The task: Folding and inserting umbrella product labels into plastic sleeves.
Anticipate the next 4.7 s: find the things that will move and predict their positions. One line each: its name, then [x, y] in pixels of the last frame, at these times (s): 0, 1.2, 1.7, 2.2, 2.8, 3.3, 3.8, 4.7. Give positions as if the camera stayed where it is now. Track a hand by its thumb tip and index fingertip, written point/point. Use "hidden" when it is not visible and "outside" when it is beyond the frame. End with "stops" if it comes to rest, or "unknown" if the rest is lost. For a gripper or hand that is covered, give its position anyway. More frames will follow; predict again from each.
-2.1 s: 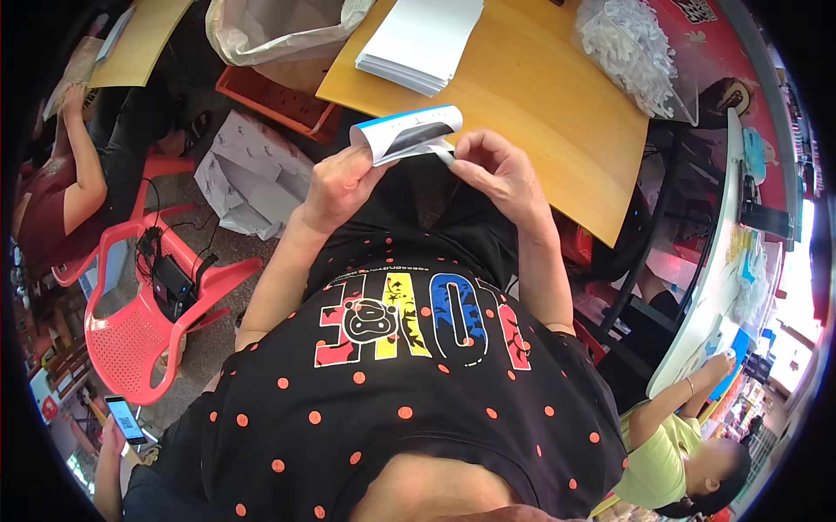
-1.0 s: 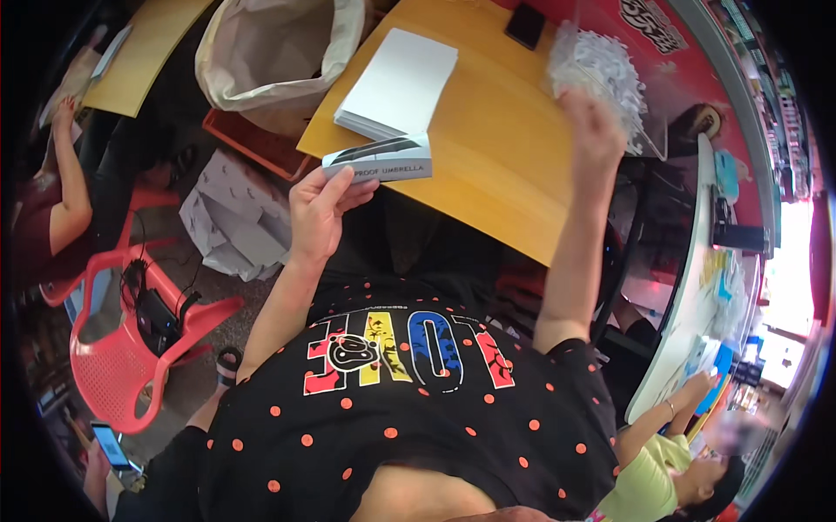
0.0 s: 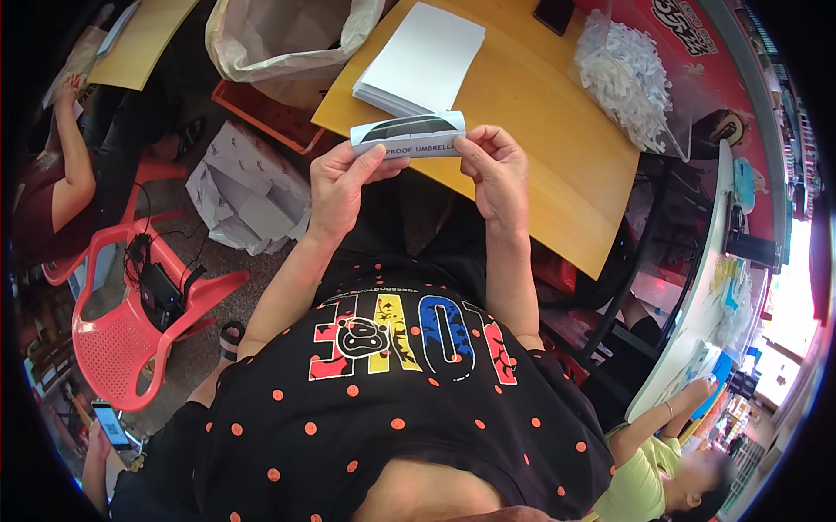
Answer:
umbrella paper label: [408, 136] [420, 147] [411, 152] outside hidden hidden hidden hidden
umbrella paper label: [423, 56] [423, 56] [423, 56] [423, 56] [423, 56] [367, 155] [397, 174] [407, 150]
left hand: [378, 147]/[393, 138] [387, 152]/[404, 152] [365, 158]/[374, 160] [262, 22]/[255, 19] [328, 161]/[332, 152] [342, 143]/[349, 119] [371, 189]/[393, 178] [376, 181]/[381, 170]
right hand: [461, 141]/[465, 138] [462, 135]/[448, 136] [452, 155]/[450, 162] [457, 131]/[453, 122] [439, 113]/[437, 101] [431, 206]/[428, 200] [443, 156]/[437, 154] [459, 153]/[462, 150]

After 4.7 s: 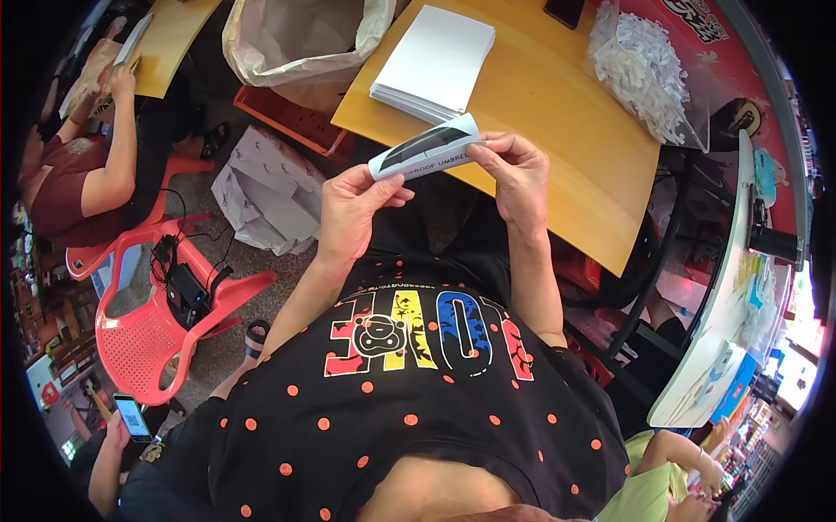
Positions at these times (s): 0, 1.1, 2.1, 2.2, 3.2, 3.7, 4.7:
umbrella paper label: [425, 149] [426, 150] [415, 156] [416, 157] [415, 152] [401, 138] [411, 139]
left hand: [394, 180]/[399, 169] [391, 168]/[402, 167] [377, 161]/[397, 159] [378, 160]/[398, 159] [396, 164]/[405, 159] [377, 158]/[383, 149] [396, 162]/[401, 150]
right hand: [474, 150]/[478, 147] [468, 147]/[471, 132] [450, 155]/[447, 148] [449, 155]/[446, 148] [448, 154]/[445, 149] [455, 166]/[459, 157] [460, 168]/[463, 159]

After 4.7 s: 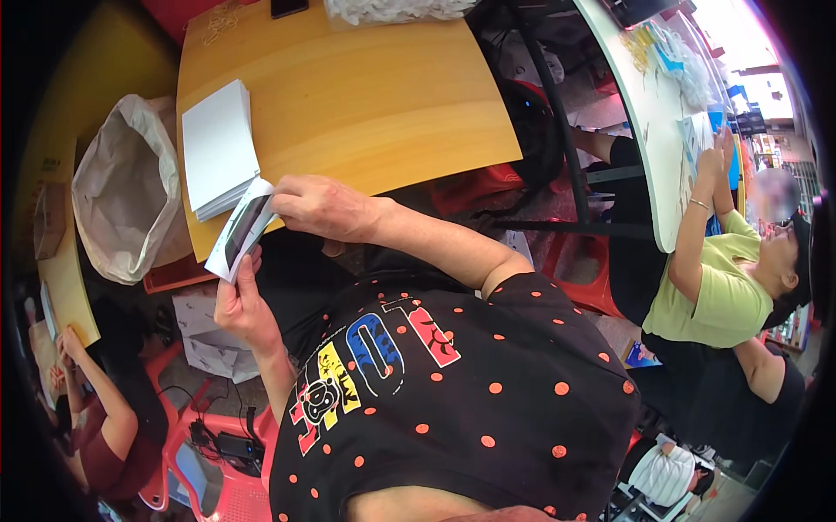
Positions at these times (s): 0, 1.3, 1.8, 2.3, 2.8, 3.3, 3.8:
white adhesive backing strip: hidden hidden [283, 220] [260, 247] outside hidden hidden
left hand: [244, 258]/[242, 244] [252, 263]/[243, 264] [258, 266]/[245, 265] [257, 257]/[245, 255] [240, 265]/[234, 254] [208, 252]/[217, 240] [212, 252]/[221, 241]
right hand: [289, 215]/[282, 210] [292, 204]/[296, 202] [295, 219]/[304, 222] [278, 254]/[271, 242] outside [269, 177]/[270, 168] [265, 191]/[269, 189]

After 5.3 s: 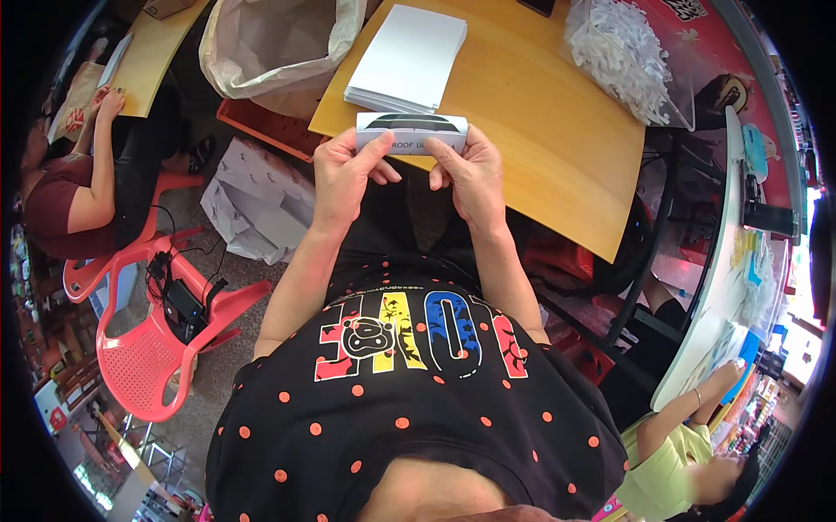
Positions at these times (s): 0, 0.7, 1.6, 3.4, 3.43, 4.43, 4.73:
umbrella paper label: [411, 133] [418, 145] [310, 40] stops
umbrella paper label: [409, 56] [409, 56] [409, 56] [438, 200] [445, 194] [473, 150] [433, 137]
left hand: [386, 135]/[393, 135] [367, 150]/[366, 162] [321, 147]/[320, 133] [371, 227]/[390, 208] [363, 219]/[373, 191] [444, 156]/[447, 161] [395, 152]/[403, 150]
right hand: [438, 136]/[432, 131] [457, 146]/[451, 151] [431, 107]/[435, 79] [494, 206]/[492, 197] [500, 204]/[499, 194] [520, 159]/[519, 153] [481, 134]/[480, 130]

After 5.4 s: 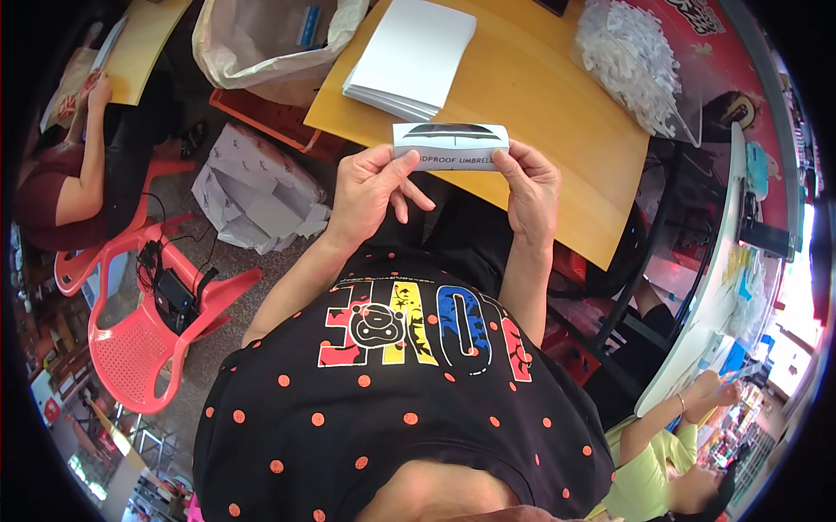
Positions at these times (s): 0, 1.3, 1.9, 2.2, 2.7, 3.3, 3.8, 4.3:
umbrella paper label: [451, 146] [443, 144] [442, 149] [443, 150] [430, 136] [445, 131] [439, 129] [437, 129]
left hand: [410, 154]/[425, 160] [397, 147]/[421, 148] [401, 153]/[421, 150] [416, 159]/[427, 154] [409, 153]/[416, 140] [433, 158]/[431, 143] stops
right hand: [497, 152]/[495, 142] [491, 152]/[487, 153] [469, 156]/[465, 146] [468, 155]/[465, 147] [482, 161]/[488, 146] [484, 163]/[489, 159] [479, 156]/[482, 151] [478, 155]/[483, 153]

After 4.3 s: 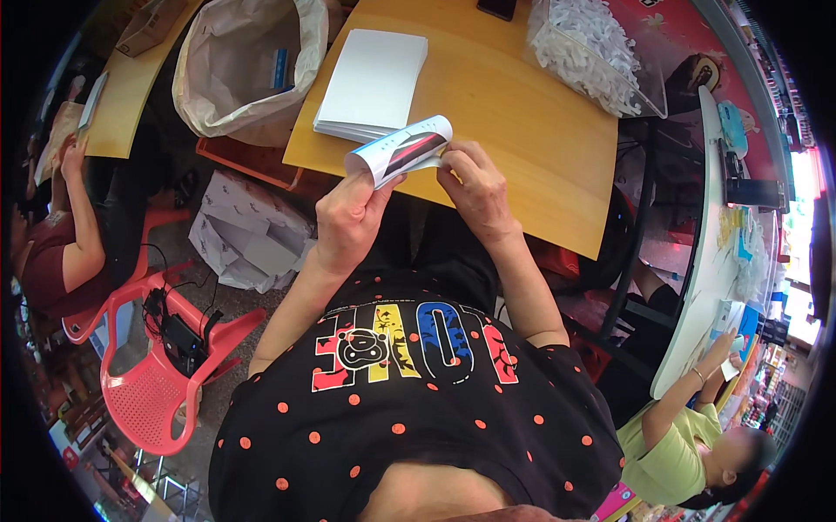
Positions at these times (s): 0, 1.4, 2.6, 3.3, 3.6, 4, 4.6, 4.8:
umbrella paper label: [400, 150] [406, 160] [389, 143] [399, 151] [400, 156] [411, 160] [379, 156] [264, 46]
white adhesive backing strip: [431, 163] [418, 225] hidden hidden hidden hidden hidden hidden
left hand: [397, 179]/[391, 163] [377, 195]/[386, 182] [355, 151]/[368, 148] [371, 164]/[380, 159] [398, 166]/[390, 160] [370, 165]/[388, 170] [319, 160]/[323, 170] [237, 108]/[256, 102]
right hand: [444, 168]/[448, 165] [439, 250]/[444, 254] [445, 150]/[450, 148] [418, 160]/[420, 146] [414, 164]/[419, 156] [450, 158]/[442, 172] [475, 145]/[455, 158] [464, 141]/[444, 150]

